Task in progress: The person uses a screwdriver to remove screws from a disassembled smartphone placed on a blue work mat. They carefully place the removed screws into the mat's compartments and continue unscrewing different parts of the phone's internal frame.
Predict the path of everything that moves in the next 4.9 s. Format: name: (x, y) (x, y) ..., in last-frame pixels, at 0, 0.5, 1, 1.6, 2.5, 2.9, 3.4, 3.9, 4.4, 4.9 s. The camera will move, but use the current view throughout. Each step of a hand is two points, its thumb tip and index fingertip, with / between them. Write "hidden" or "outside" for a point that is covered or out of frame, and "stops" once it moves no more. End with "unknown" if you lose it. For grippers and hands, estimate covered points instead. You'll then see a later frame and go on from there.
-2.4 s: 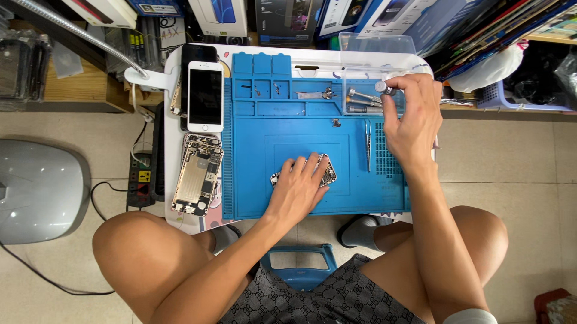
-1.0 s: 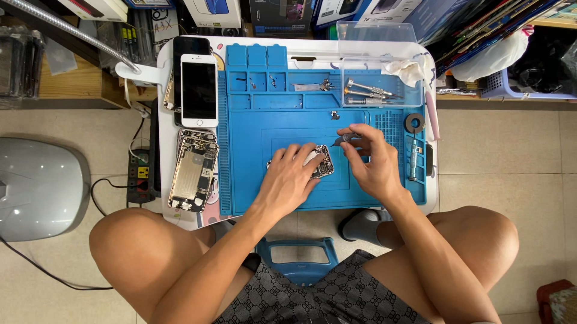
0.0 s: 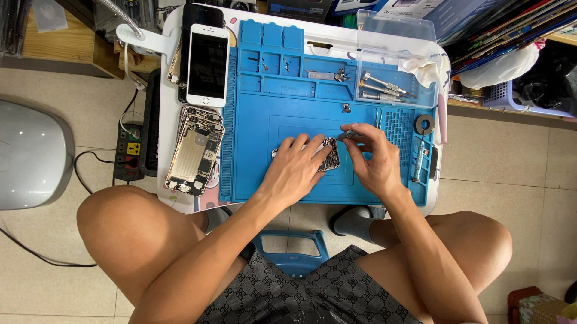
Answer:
small disassembled smartphone frame: (306, 157) (308, 157) (307, 158) (304, 132) (303, 154) stops
gray precision screwdriver: (348, 135) (371, 130) (384, 127) (400, 126) (333, 193) (331, 186) (332, 188) (338, 185) (344, 161) (359, 136)
left hand: (321, 172)/(328, 149) (308, 176)/(317, 150) (305, 168)/(307, 150) (298, 135)/(313, 131) (304, 150)/(308, 139) (307, 151)/(310, 142) (305, 156)/(308, 146) (310, 150)/(315, 142) (332, 153)/(336, 147) (321, 141)/(322, 138)
right hand: (346, 141)/(353, 126) (370, 133)/(386, 117) (383, 131)/(406, 115) (397, 128)/(421, 113) (338, 195)/(335, 193) (338, 191)/(331, 185) (342, 192)/(338, 183) (346, 190)/(340, 179) (340, 158)/(339, 155) (345, 138)/(343, 129)

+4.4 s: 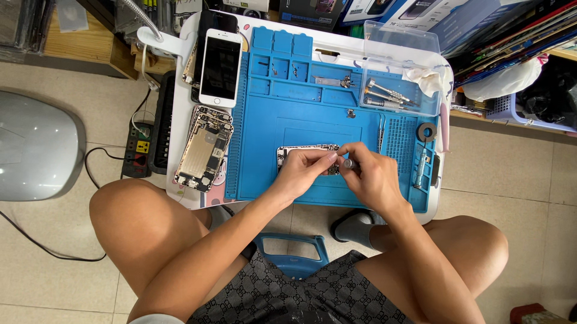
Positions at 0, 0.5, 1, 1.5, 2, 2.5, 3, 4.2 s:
gray precision screwdriver: (348, 164) (363, 139) (463, 121) (419, 155) stops
blue precision screwdriver: hidden (425, 165) (425, 165) (428, 163) (431, 160) (430, 163) (454, 155) (404, 138)
left hand: (337, 155)/(341, 150) (326, 143)/(328, 140) (335, 153)/(329, 148) (342, 160)/(337, 153) (339, 158)/(337, 150) (341, 160)/(340, 150) (336, 158)/(336, 154) (329, 153)/(331, 139)
right hand: (344, 160)/(343, 157) (350, 141)/(348, 132) (456, 105)/(445, 105) (408, 157)/(413, 151) (431, 158)/(435, 162) (430, 165)/(439, 175) (450, 154)/(452, 149) (383, 137)/(378, 136)

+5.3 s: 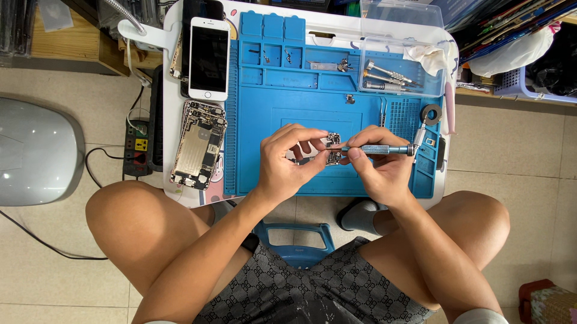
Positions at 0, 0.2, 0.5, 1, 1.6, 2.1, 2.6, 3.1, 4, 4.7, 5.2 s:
blue precision screwdriver: (377, 149) (378, 148) (379, 141) (387, 134) (362, 130) stops
left hand: (329, 150)/(328, 133) (328, 149)/(328, 133) (329, 151)/(326, 133) (331, 159)/(329, 142) (331, 166)/(332, 143) stops
right hand: (348, 148)/(352, 147) (348, 147)/(350, 146) (356, 141)/(356, 141) (361, 126)/(362, 131) (346, 129)/(351, 132) stops

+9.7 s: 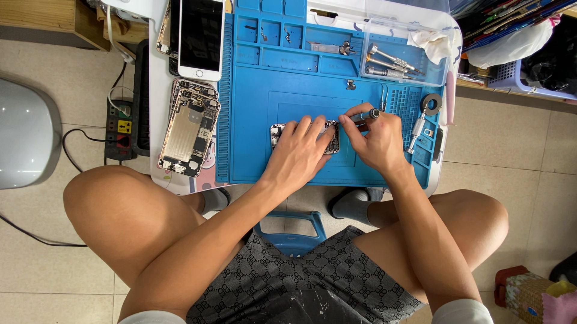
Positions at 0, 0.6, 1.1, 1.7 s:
right hand: (344, 118)/(348, 119) (342, 117)/(347, 99) (351, 108)/(349, 106) (348, 102)/(347, 102)

